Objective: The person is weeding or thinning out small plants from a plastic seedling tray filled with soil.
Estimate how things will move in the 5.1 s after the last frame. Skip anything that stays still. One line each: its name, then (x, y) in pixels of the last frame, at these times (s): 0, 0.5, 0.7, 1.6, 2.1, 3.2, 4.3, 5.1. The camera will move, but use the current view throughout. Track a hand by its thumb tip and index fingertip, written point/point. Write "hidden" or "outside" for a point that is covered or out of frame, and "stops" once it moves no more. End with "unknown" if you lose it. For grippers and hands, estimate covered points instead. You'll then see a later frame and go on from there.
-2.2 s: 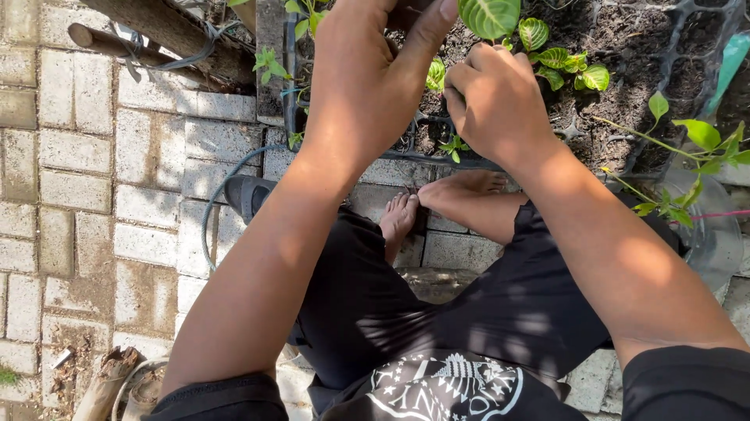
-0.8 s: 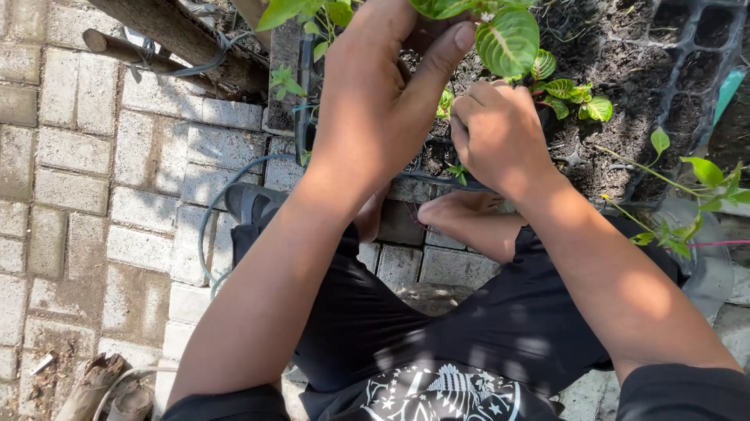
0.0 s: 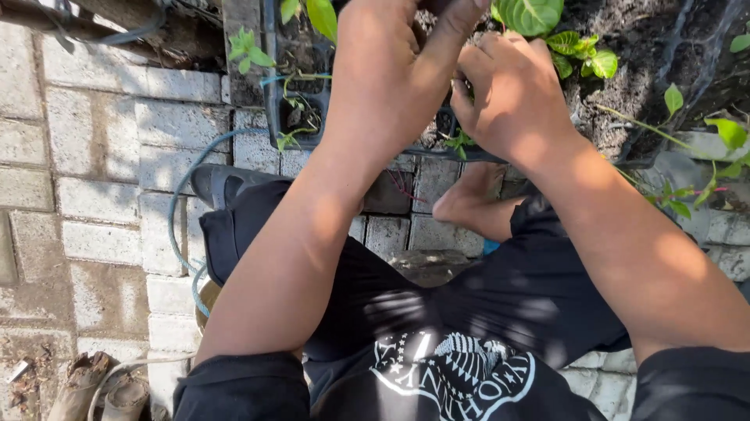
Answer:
seedling with large veined green leaves: (525, 12) (527, 3) outside outside outside outside (572, 2) (560, 15)
left hand: (485, 6)/outside outside outside outside outside outside outside outside
right hand: (459, 91)/(461, 78) (456, 80)/(457, 71) (459, 79)/(464, 64) (447, 87)/(447, 86) (451, 92)/(451, 78) (671, 5)/outside (579, 30)/(580, 9) (570, 47)/(574, 19)

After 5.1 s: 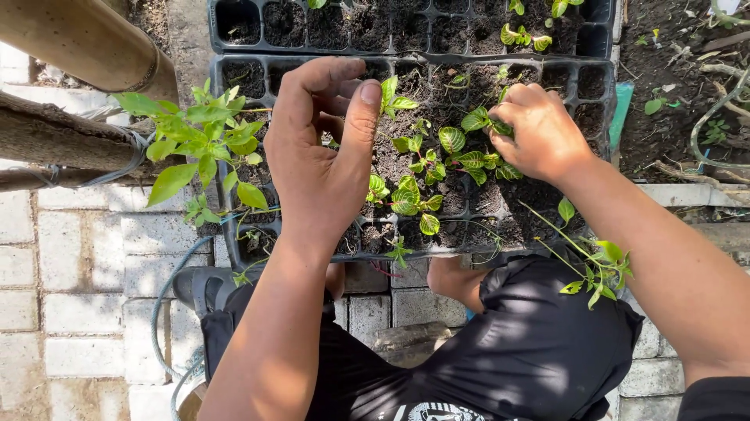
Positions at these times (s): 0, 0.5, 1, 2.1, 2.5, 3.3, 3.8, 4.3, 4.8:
seedling with large veined green leaves: (483, 115) (496, 113) (487, 110) (447, 120) (450, 124) (463, 119) stops
small green leafy seedling: hidden hidden hidden hidden hidden outside (333, 60) (321, 140) (332, 147)
left hand: (373, 92)/(356, 70) (377, 92)/(360, 71) (382, 97)/(365, 79) (405, 120)/(392, 104) (392, 123)/(380, 103) outside (328, 83)/(312, 88) (321, 163)/(313, 136) (324, 159)/(322, 147)
right hand: (498, 138)/(496, 115) (542, 115)/(534, 90) (499, 131)/(502, 115) (461, 134)/(459, 122) (468, 140)/(464, 117) (483, 188)/(488, 171) (477, 179)/(484, 161) (448, 198)/(450, 182) (448, 197)/(449, 181)

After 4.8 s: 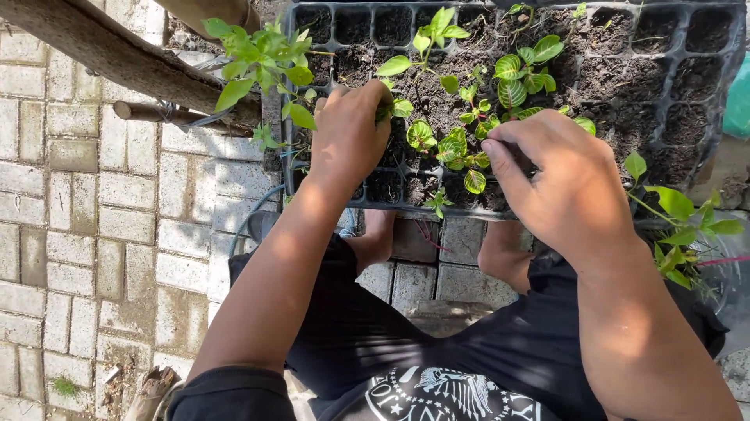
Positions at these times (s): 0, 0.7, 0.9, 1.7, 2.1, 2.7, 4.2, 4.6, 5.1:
left hand: (384, 119)/(383, 106) (384, 131)/(372, 70) (381, 135)/(379, 78) (380, 127)/(374, 89) (377, 128)/(377, 102) (386, 122)/(386, 106) (371, 129)/(376, 113) (359, 118)/(375, 87) (405, 78)/(385, 77)
right hand: (491, 149)/(494, 133) (492, 150)/(495, 135) (490, 150)/(494, 135) (495, 150)/(499, 134) (494, 151)/(497, 135) (492, 153)/(493, 137) (525, 138)/(531, 121) (562, 129)/(572, 103) outside

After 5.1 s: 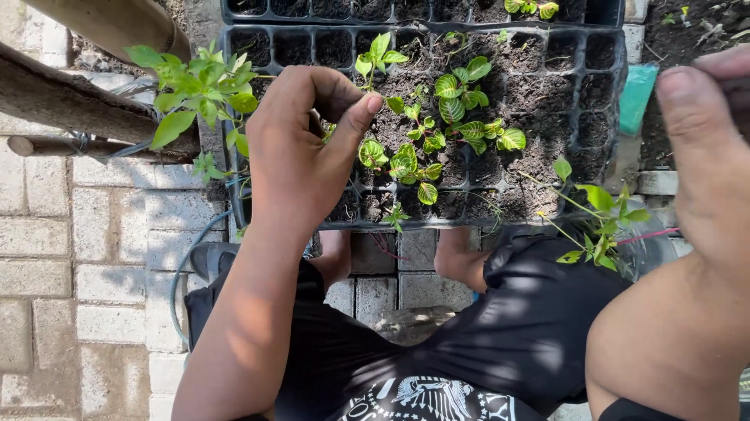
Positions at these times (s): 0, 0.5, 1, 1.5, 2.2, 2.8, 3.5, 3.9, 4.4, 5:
small seedling with curled yellow-green leaves: (531, 8) (531, 8) (513, 17) (547, 14) (514, 95) (519, 98) (528, 85) stops
left hand: (370, 101)/(351, 101) (373, 76)/(368, 63) (357, 43)/(348, 19) (356, 32)/(347, 15) (355, 39)/(345, 20) (356, 44)/(349, 26) (367, 49)/(356, 49) (358, 9)/outside outside outside
right hand: (668, 84)/(691, 74) (587, 62)/(584, 48) (528, 23)/(532, 14) (562, 28)/(560, 20) (533, 102)/(535, 101) (537, 99)/(539, 83) (584, 59)/(585, 43) (465, 152)/(462, 142) (442, 171)/(438, 159) (441, 171)/(437, 158)

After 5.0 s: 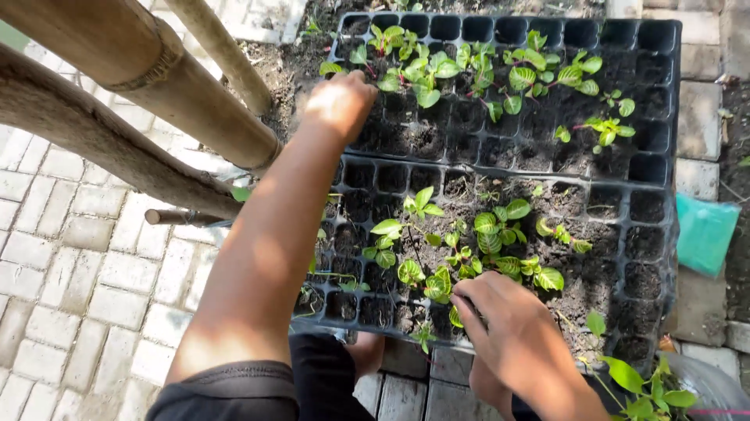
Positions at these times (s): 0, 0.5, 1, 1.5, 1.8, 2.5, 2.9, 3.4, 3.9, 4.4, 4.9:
red-stemmed seedling with striped leaves: (332, 70) (321, 73) (384, 136) (509, 323) (511, 303) (480, 296) (474, 301) (484, 310) (481, 308) (475, 304) (476, 310)
left hand: (347, 111)/(359, 107) (354, 105)/(359, 102) (397, 129)/(406, 103) (489, 271)/(528, 228) (499, 288)/(507, 225) (448, 282)/(454, 250) (448, 282)/(454, 253) (446, 279)/(450, 256) (445, 280)/(448, 258) stops
right hand: (459, 306)/(458, 292) (461, 317)/(460, 303) (483, 306)/(481, 287) (509, 276)/(521, 265) (510, 279)/(540, 255) (491, 292)/(497, 286) (487, 299)/(487, 286) (485, 299)/(488, 288) (488, 295)/(489, 289) (488, 308)/(484, 279) (495, 318)/(488, 287)

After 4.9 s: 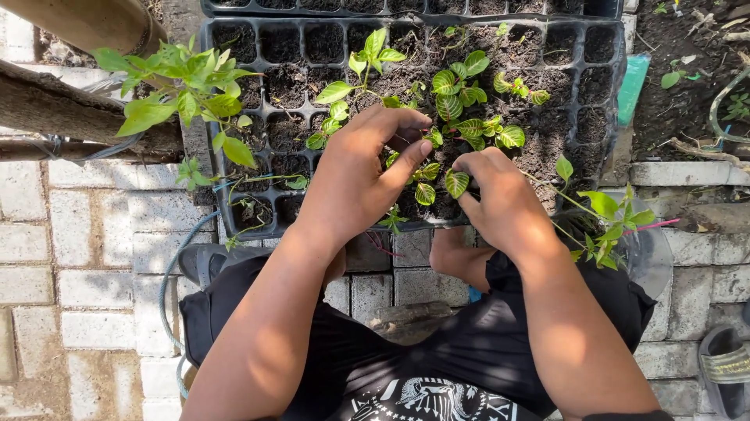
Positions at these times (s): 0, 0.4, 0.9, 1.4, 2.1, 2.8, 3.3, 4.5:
left hand: (424, 148)/(426, 124) (423, 148)/(425, 123) (422, 149)/(424, 125) (420, 147)/(421, 131) (421, 150)/(421, 136) (423, 155)/(424, 141) (426, 155)/(405, 151) (448, 143)/(439, 152)
right hand: (467, 195)/(457, 164) (458, 187)/(457, 173) (458, 186)/(456, 172) (473, 184)/(474, 172) (457, 179)/(459, 169) (457, 172)/(455, 172) (477, 187)/(480, 179) (595, 86)/(596, 74)

